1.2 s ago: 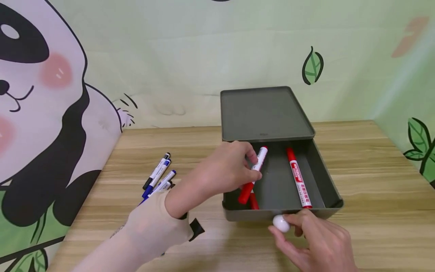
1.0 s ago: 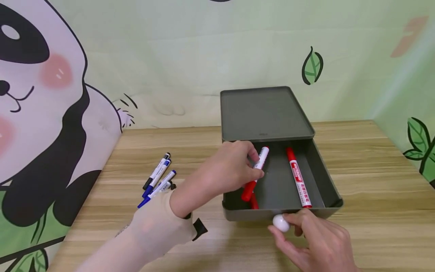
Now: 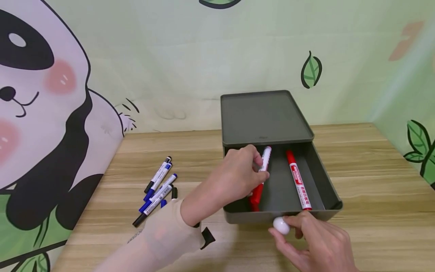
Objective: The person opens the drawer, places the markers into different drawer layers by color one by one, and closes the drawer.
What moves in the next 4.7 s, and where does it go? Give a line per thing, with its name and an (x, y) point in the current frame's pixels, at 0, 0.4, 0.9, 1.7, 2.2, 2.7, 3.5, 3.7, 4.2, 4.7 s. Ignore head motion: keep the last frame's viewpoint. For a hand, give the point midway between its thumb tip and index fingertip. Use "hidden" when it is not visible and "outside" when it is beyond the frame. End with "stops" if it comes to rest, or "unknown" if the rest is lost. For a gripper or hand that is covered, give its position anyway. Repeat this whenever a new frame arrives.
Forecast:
red marker: (261, 176) (288, 182) (288, 182) (288, 182) (288, 182) (288, 182) (288, 182) (288, 182) hidden hidden
dark gray drawer with white knob: (279, 185) (279, 185) (279, 185) (279, 185) (278, 182) (275, 173) (271, 160) (270, 158) (269, 154) (268, 151)
left hand: (258, 169) (246, 150) (218, 130) (222, 128) stops
right hand: (271, 222) (272, 223) (272, 222) (272, 222) (271, 217) (269, 200) (264, 171) (263, 169) (259, 161) (260, 159)

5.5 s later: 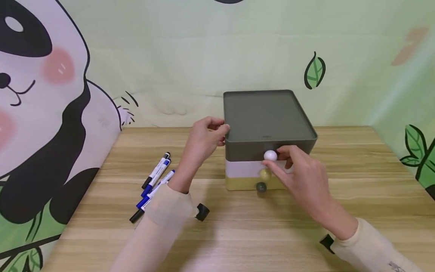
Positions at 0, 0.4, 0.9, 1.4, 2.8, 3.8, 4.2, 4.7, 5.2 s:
white drawer with yellow knob: (261, 169) (261, 169) (261, 169) (261, 169) (271, 169) (271, 175) (273, 181) (276, 189) (278, 199)
left hand: (224, 126) (224, 126) (223, 128) (219, 137) (260, 171) (266, 180) (269, 193) (272, 209) (276, 228)
right hand: (265, 157) (294, 140) (306, 123) (300, 122) stops

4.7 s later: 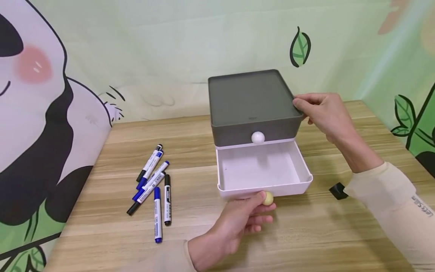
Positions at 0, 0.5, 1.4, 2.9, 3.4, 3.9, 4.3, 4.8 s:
white drawer with yellow knob: (262, 172) (265, 181) stops
left hand: (262, 192) (266, 209) (274, 239) (173, 171) (163, 190) (162, 199) (163, 201) (159, 202)

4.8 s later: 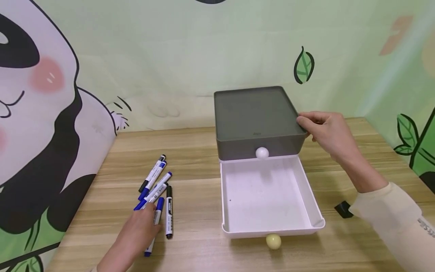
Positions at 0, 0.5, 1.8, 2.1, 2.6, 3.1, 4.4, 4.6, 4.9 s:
blue marker: (154, 227) (155, 221) (223, 202) (230, 198) (232, 192) (262, 199) stops
left hand: (161, 213) (164, 204) (226, 187) (230, 184) (232, 178) (222, 172) (156, 183) stops

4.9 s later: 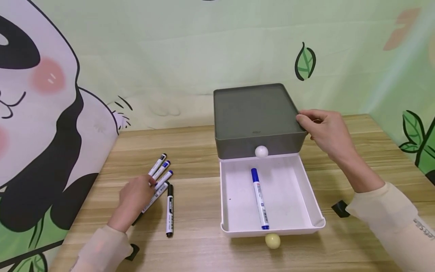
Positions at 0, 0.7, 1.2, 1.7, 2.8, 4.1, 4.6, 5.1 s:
blue marker: (157, 187) (157, 187) (151, 184) (163, 198) (213, 201) (244, 195) stops
left hand: (157, 182) (158, 182) (157, 183) (169, 192) (215, 190) (219, 172) (180, 166) (161, 166)

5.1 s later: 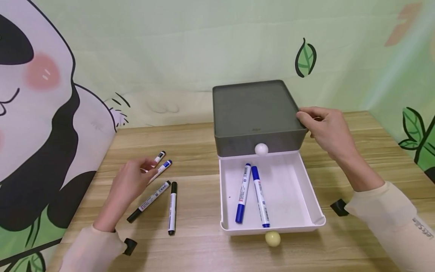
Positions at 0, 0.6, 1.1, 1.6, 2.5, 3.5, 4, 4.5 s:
blue marker: (155, 175) (155, 175) (155, 175) (155, 175) (155, 177) (186, 203) (223, 200) (249, 194)
left hand: (160, 165) (156, 168) (159, 168) (159, 168) (160, 170) (195, 193) (227, 191) (251, 184)

